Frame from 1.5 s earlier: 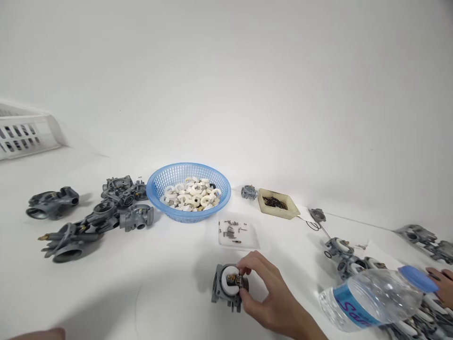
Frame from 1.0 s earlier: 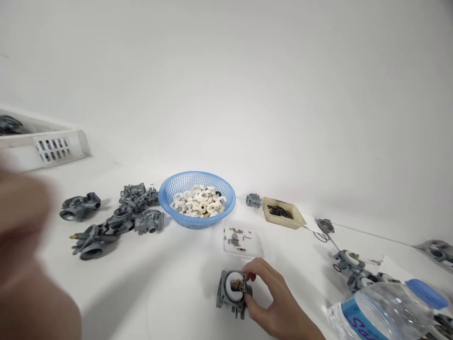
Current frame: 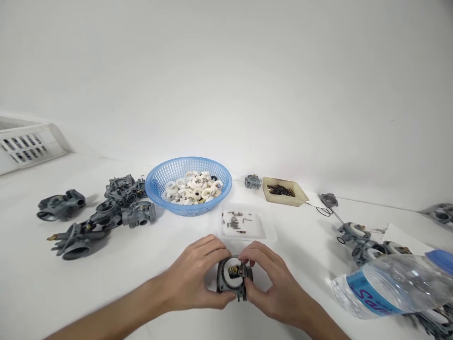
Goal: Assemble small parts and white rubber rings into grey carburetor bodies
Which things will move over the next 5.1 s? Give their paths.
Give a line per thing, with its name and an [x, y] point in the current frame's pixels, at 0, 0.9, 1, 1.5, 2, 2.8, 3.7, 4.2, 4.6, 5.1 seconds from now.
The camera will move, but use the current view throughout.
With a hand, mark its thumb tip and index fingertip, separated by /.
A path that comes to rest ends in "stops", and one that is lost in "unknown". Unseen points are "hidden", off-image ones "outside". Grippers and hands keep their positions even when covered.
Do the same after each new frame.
right hand: [253, 278]/[240, 265] [251, 280]/[239, 265] [251, 279]/[240, 265] [250, 276]/[240, 265] [251, 279]/[239, 267] [251, 281]/[237, 271] [250, 280]/[238, 269] [250, 280]/[236, 257] [251, 279]/[238, 251] [251, 283]/[235, 258]

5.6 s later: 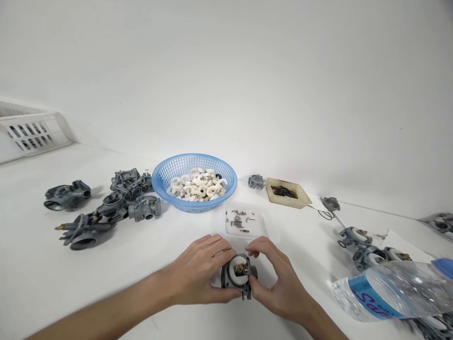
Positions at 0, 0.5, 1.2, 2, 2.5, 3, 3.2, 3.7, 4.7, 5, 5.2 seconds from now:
right hand: [256, 275]/[245, 254] [258, 283]/[244, 262] [260, 282]/[245, 264] [258, 276]/[246, 265] [257, 277]/[246, 266] [257, 277]/[246, 264] [257, 278]/[246, 265] [257, 281]/[247, 265] [258, 277]/[247, 261] [264, 253]/[254, 246] [259, 253]/[251, 247]

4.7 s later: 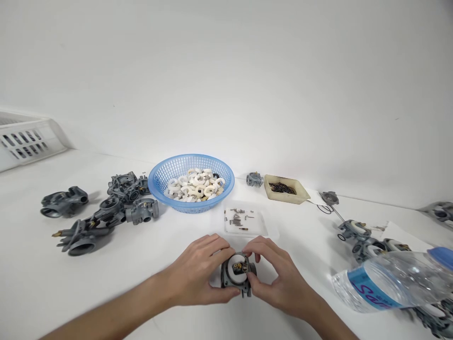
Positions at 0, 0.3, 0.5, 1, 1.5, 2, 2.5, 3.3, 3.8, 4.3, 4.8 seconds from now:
grey carburetor body: [239, 274] [238, 274] [240, 277] [241, 289] [240, 277] [239, 278] [238, 279] [237, 272] stops
white ring-shaped float: [237, 268] [238, 268] [240, 274] [243, 288] [238, 269] [237, 270] [237, 270] [237, 268] [232, 254] [214, 224] [235, 265]
left hand: [235, 286]/[240, 258] [235, 288]/[240, 259] [236, 292]/[239, 261] [241, 304]/[243, 271] [236, 296]/[246, 262] [232, 294]/[247, 257] [232, 294]/[247, 258] [235, 278]/[237, 257] [233, 260]/[233, 241] [210, 211]/[223, 234] [236, 273]/[238, 255]
right hand: [257, 274]/[244, 258] [262, 250]/[251, 244] [257, 250]/[248, 244] [260, 266]/[248, 271] [253, 259]/[251, 263] [250, 268]/[251, 271] [250, 264]/[253, 268] [257, 254]/[259, 259] [259, 259]/[259, 261] [261, 263]/[261, 264] [254, 250]/[259, 255]

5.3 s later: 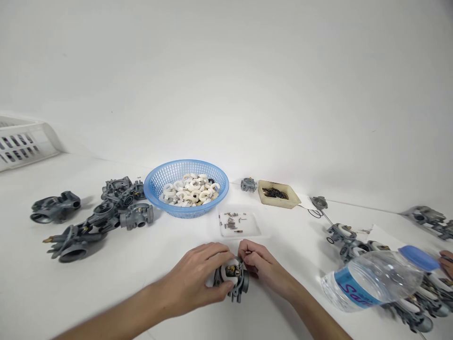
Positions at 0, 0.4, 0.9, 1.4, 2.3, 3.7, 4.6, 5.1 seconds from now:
left hand: [227, 279]/[238, 260] [228, 279]/[240, 259] [228, 281]/[239, 259] [228, 281]/[239, 260] [229, 283]/[232, 264] [230, 286]/[235, 265] [227, 295]/[234, 264] [228, 293]/[239, 262]
right hand: [243, 259]/[248, 265] [244, 260]/[250, 266] [245, 260]/[246, 260] [245, 259]/[245, 261] [243, 288]/[237, 261] [241, 280]/[238, 270] [244, 290]/[240, 271] [247, 274]/[239, 268]

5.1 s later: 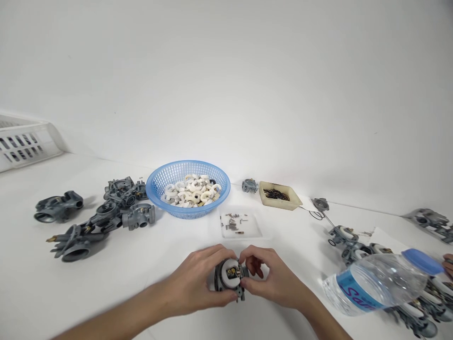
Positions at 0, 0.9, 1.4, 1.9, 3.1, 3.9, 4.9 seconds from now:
thin metal hinge pin: [240, 269] [240, 271] [240, 270] [238, 276] [233, 281] stops
left hand: [229, 294]/[240, 263] [228, 288]/[238, 265] [226, 288]/[237, 259] [217, 276]/[235, 248] [219, 286]/[238, 268] stops
right hand: [248, 276]/[241, 269] [250, 277]/[241, 270] [249, 279]/[241, 267] [250, 278]/[241, 276] [244, 280]/[235, 287] [244, 280]/[236, 288] [246, 278]/[234, 284]

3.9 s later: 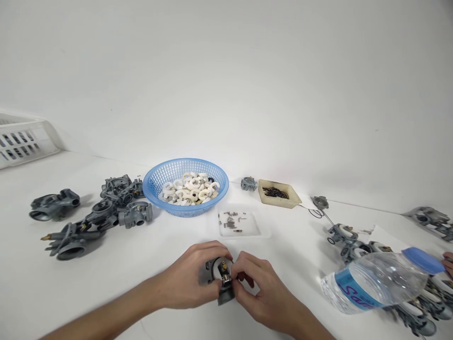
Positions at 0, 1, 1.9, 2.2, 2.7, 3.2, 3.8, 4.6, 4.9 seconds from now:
thin metal hinge pin: [230, 280] [231, 279] [231, 278] [232, 279] [234, 277] [234, 277] [241, 271] [239, 269] [238, 269]
left hand: [215, 283]/[236, 269] [217, 282]/[235, 267] [215, 283]/[234, 269] [216, 283]/[236, 269] [216, 283]/[237, 269] [218, 283]/[237, 270] [218, 283]/[238, 268] [229, 280]/[237, 256] [230, 280]/[238, 256]
right hand: [241, 278]/[232, 287] [242, 276]/[230, 282] [245, 273]/[233, 282] [247, 271]/[238, 282] [244, 268]/[240, 278] [243, 272]/[240, 281] [244, 269]/[247, 274] [244, 266]/[247, 272] [247, 265]/[244, 275]

